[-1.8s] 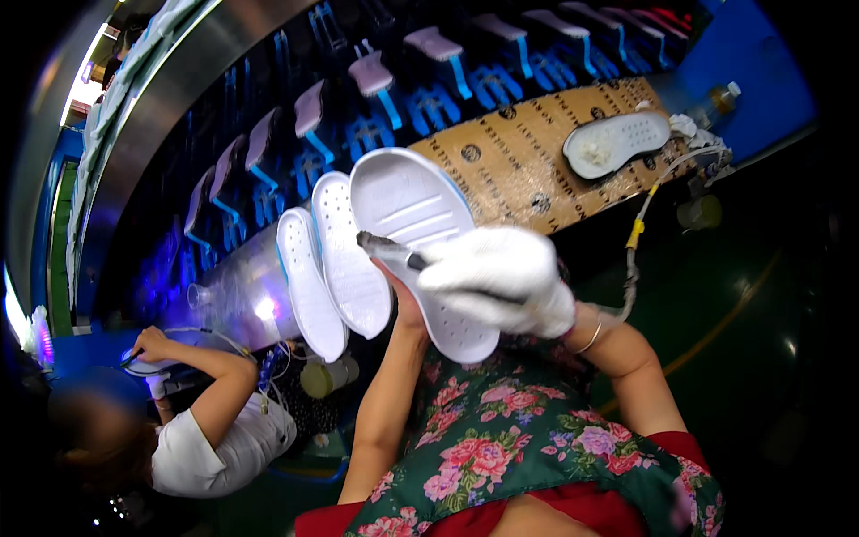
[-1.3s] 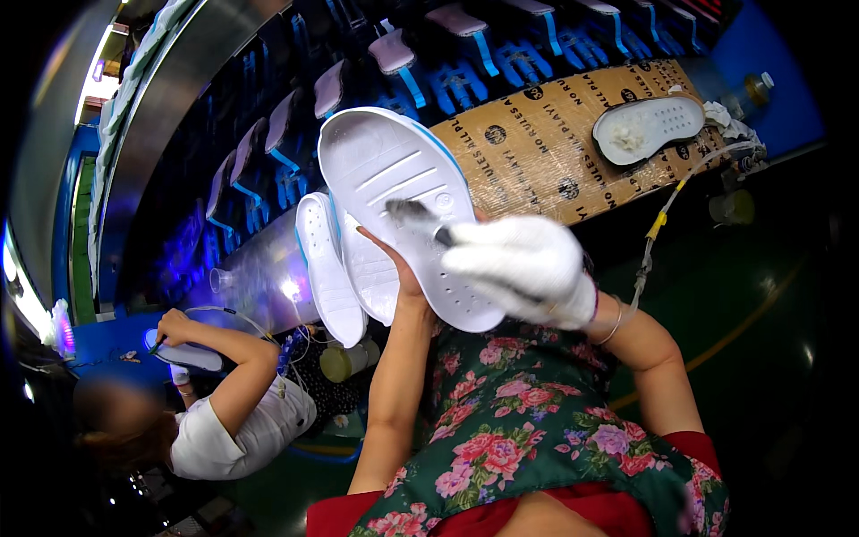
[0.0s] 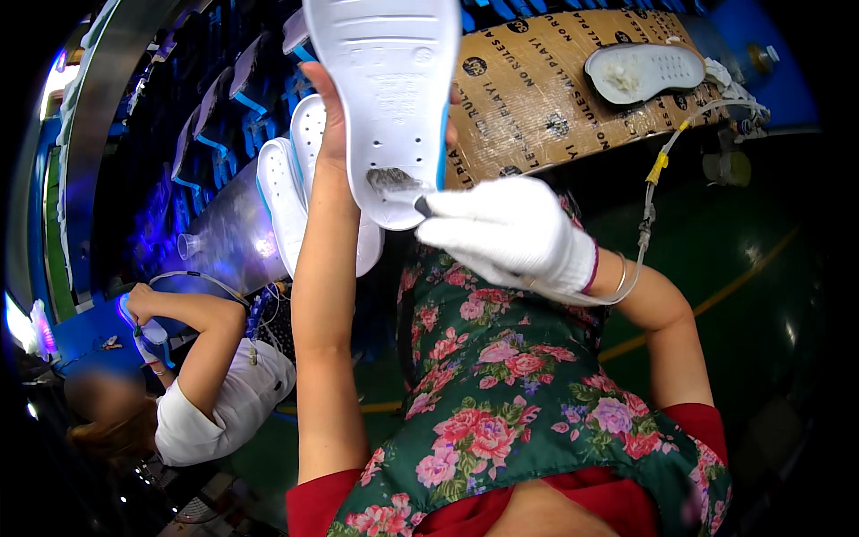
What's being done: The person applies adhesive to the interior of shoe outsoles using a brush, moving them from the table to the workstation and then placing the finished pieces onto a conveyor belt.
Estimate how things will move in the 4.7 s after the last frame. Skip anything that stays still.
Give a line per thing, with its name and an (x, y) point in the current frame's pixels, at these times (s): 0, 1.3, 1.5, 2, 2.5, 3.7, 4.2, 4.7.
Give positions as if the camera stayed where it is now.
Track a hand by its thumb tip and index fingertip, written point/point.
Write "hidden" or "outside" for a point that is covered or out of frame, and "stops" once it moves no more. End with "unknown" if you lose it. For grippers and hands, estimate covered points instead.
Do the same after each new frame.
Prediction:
glue brush with feed tube: (432, 208) (504, 130) (490, 146) (492, 119) (471, 129) (439, 211) (454, 223) (473, 202)
white outsole with blue trim: (389, 94) (397, 129) (447, 186) (450, 160) (444, 161) (383, 108) (392, 76) (454, 93)
left hand: (281, 79)/(434, 43) (347, 126)/(382, 92) (376, 188)/(457, 171) (399, 192)/(456, 145) (417, 195)/(472, 157) (332, 154)/(440, 86) (328, 119)/(443, 66) (330, 78)/(497, 74)
right hand: (447, 239)/(431, 226) (522, 123)/(508, 112) (507, 144)/(495, 133) (494, 138)/(489, 109) (469, 158)/(463, 119) (456, 241)/(446, 224) (469, 250)/(458, 239) (481, 234)/(465, 219)

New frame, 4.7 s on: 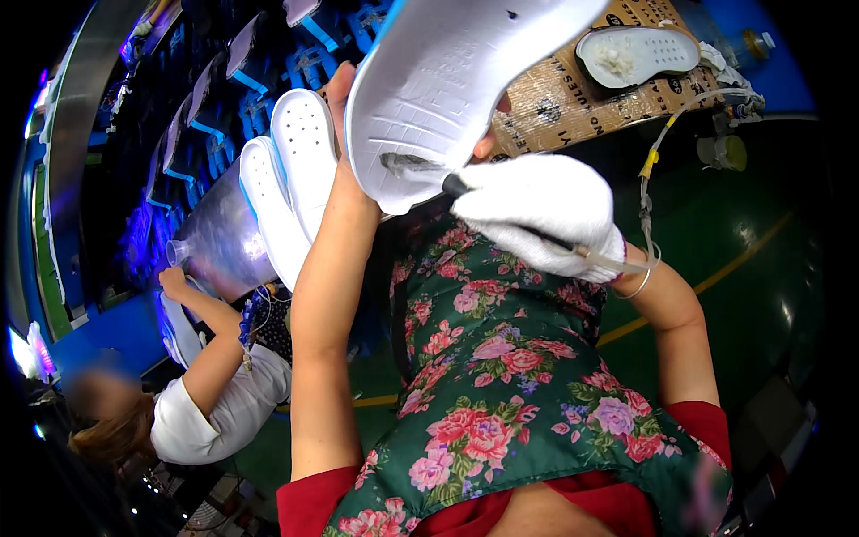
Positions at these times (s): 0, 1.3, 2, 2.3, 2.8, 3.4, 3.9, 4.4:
glue brush with feed tube: (467, 192) (602, 115) (577, 110) (545, 99) (583, 64) (461, 144) (402, 159) (444, 121)
white outsole with blue trim: (443, 81) (428, 56) hidden hidden hidden hidden hidden hidden
white outsole with blue trim: hidden hidden hidden hidden (221, 116) (439, 231) (426, 173) (403, 159)
left hand: (313, 68)/(488, 59) (320, 112)/(451, 39) unknown
right hand: (476, 225)/(459, 211) (618, 133)/(601, 100) (590, 109)/(586, 98) (559, 93)/(553, 83) (603, 65)/(590, 46) (472, 157)/(458, 125) (420, 184)/(394, 171) (454, 149)/(442, 125)

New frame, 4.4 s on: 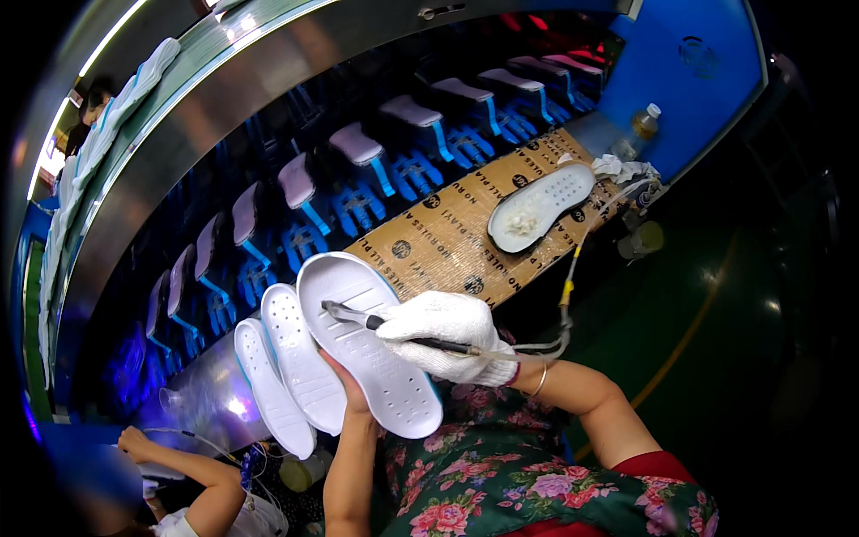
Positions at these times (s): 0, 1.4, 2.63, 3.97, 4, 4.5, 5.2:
glue brush with feed tube: (389, 328) (382, 397) (435, 304) (368, 334) (365, 340) (372, 335) (385, 380)
white outsole with blue trim: (365, 344) (315, 295) (324, 320) (369, 310) (365, 308) (340, 299) (323, 295)
left hand: (318, 350)/(348, 310) (253, 300)/(347, 261) (287, 318)/(318, 275) (349, 358)/(385, 309) (348, 357)/(384, 307) (318, 340)/(364, 281) (291, 333)/(352, 264)
right hand: (399, 345)/(388, 332) (399, 417)/(386, 411) (447, 298)/(440, 286) (380, 353)/(368, 335) (377, 358)/(366, 343) (390, 361)/(375, 347) (401, 387)/(389, 380)

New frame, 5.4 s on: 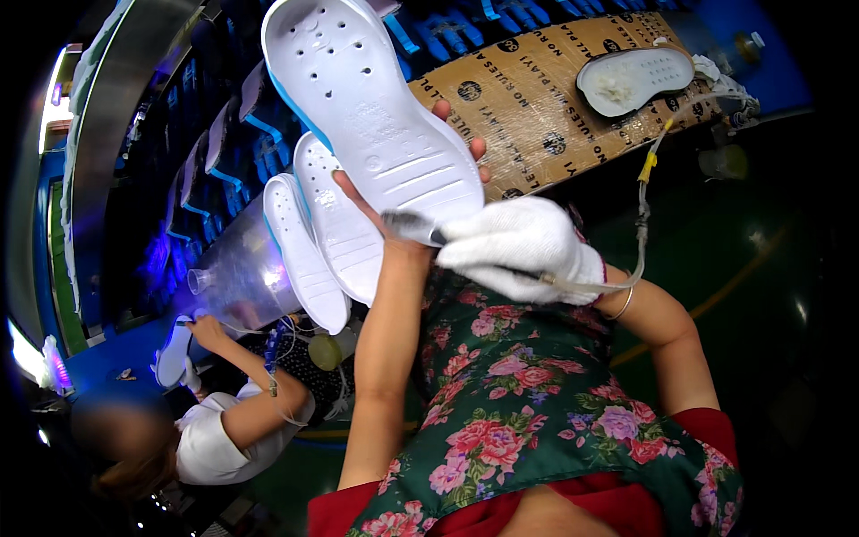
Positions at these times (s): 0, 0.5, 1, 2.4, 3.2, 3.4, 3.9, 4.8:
glue brush with feed tube: (448, 242) (468, 236) (465, 266) (576, 191) (618, 174) (622, 170) (610, 163) (574, 143)
white outsole with blue trim: (376, 121) (436, 123) (458, 105) (452, 140) (469, 140) (468, 136) hidden hidden
left hand: (320, 180)/(399, 95) (324, 146)/(443, 104) (347, 120)/(462, 101) (361, 220)/(459, 147) (391, 224)/(462, 150) (380, 206)/(466, 140) unknown
right hand: (465, 265)/(454, 256) (479, 263)/(469, 253) (481, 286)/(471, 274) (593, 196)/(593, 179) (634, 179)/(628, 169) (636, 173)/(633, 165) (628, 169)/(625, 163) (589, 144)/(589, 136)

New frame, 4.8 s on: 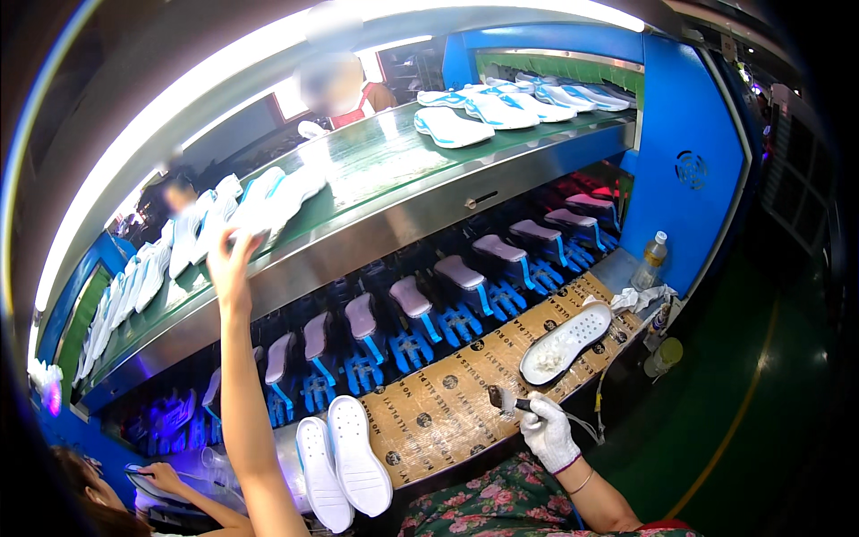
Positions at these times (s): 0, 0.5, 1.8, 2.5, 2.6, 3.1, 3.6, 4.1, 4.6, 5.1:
glue brush with feed tube: (523, 404) (475, 424) (416, 439) (410, 475) (419, 459) (412, 485) (424, 465) (428, 478) (448, 471) (476, 415)
white outsole with blue trim: (254, 208) (418, 480) (421, 447) (379, 427) (371, 427) (363, 414) (410, 415) (447, 428) (441, 424) (428, 426)
left hand: (245, 232)/(242, 228) (381, 415)/(388, 414) (391, 459)/(433, 431) (353, 445)/(416, 423) (337, 444)/(402, 413) (323, 425)/(390, 403) (360, 390)/(419, 388) (453, 402)/(458, 406) (443, 393)/(452, 400) (378, 433)/(416, 406)
right hand: (534, 402)/(534, 397) (490, 423)/(483, 413) (430, 458)/(414, 448) (429, 489)/(414, 482) (430, 475)/(419, 465) (428, 505)/(415, 495) (432, 478)/(422, 472) (444, 489)/(432, 482) (464, 476)/(454, 471) (490, 411)/(481, 404)

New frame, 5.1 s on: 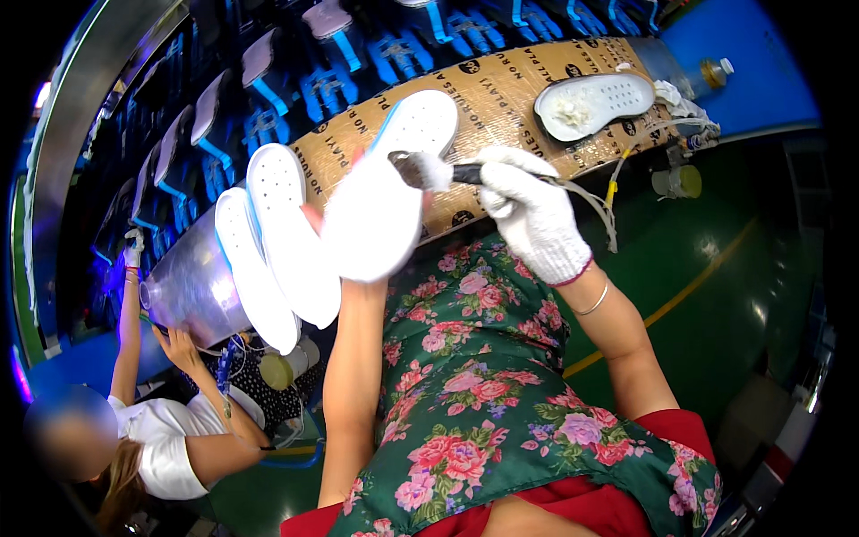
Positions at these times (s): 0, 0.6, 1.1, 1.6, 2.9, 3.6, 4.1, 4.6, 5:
glue brush with feed tube: (470, 173) (455, 199) (405, 207) (426, 205) (414, 294) (429, 314) (451, 267) (506, 225) (556, 182)
white outsole with blue trim: (389, 185) (393, 192) (396, 185) (382, 181) (347, 155) (413, 172) (421, 139) (421, 171) hidden
left hand: (312, 202)/(369, 152) (341, 231)/(408, 179) (376, 234)/(434, 195) (359, 228)/(413, 167) (281, 212)/(385, 118) (293, 166)/(453, 133) (325, 168)/(432, 138) (341, 202)/(437, 164) unknown
right hand: (494, 170)/(478, 156) (463, 219)/(457, 188) (414, 233)/(407, 197) (427, 240)/(424, 209) (438, 320)/(426, 312) (454, 332)/(440, 326) (464, 286)/(456, 269) (518, 239)/(516, 217) (568, 183)/(565, 173)

